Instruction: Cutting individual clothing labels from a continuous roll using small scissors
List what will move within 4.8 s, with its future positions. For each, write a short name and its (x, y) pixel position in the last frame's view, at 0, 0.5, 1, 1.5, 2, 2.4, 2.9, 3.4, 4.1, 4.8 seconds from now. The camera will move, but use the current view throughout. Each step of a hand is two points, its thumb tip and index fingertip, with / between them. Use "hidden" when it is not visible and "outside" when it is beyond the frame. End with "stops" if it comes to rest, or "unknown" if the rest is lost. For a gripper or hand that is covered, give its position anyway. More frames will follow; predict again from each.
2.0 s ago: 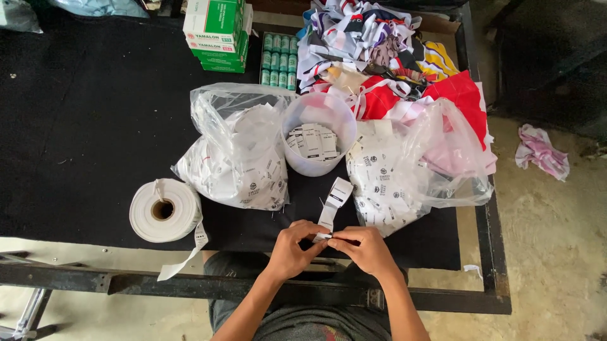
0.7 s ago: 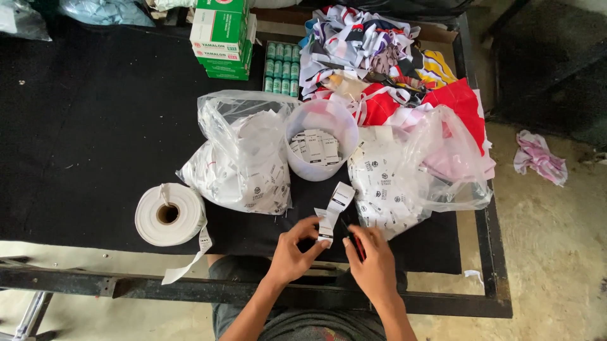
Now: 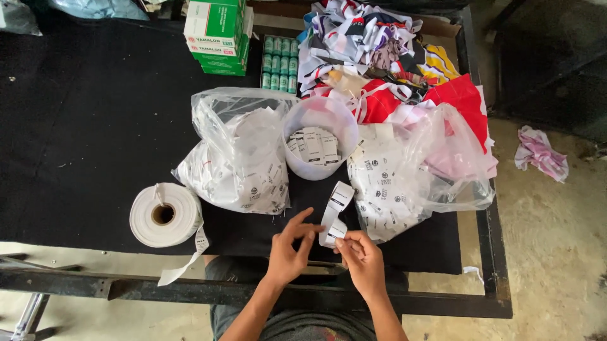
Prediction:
small black thread scissors: (356, 251) (355, 248) (352, 249) (360, 235) (337, 240) (295, 229) (294, 231) (302, 238) (316, 249) (317, 244)
left hand: (314, 234)/(311, 208) (311, 235)/(315, 240) (321, 238)/(322, 242) (312, 232)/(318, 230) (320, 244)/(325, 233) (305, 238)/(304, 225) (303, 238)/(294, 236) (311, 245)/(310, 229) (332, 251)/(327, 262) (324, 252)/(321, 240)
right hand: (338, 243)/(338, 243) (337, 241)/(335, 235) (353, 239)/(353, 225) (360, 246)/(361, 231) (337, 249)/(337, 240) (326, 254)/(320, 234) (324, 262)/(320, 247) (345, 236)/(336, 229) (339, 245)/(334, 229) (339, 247)/(336, 234)

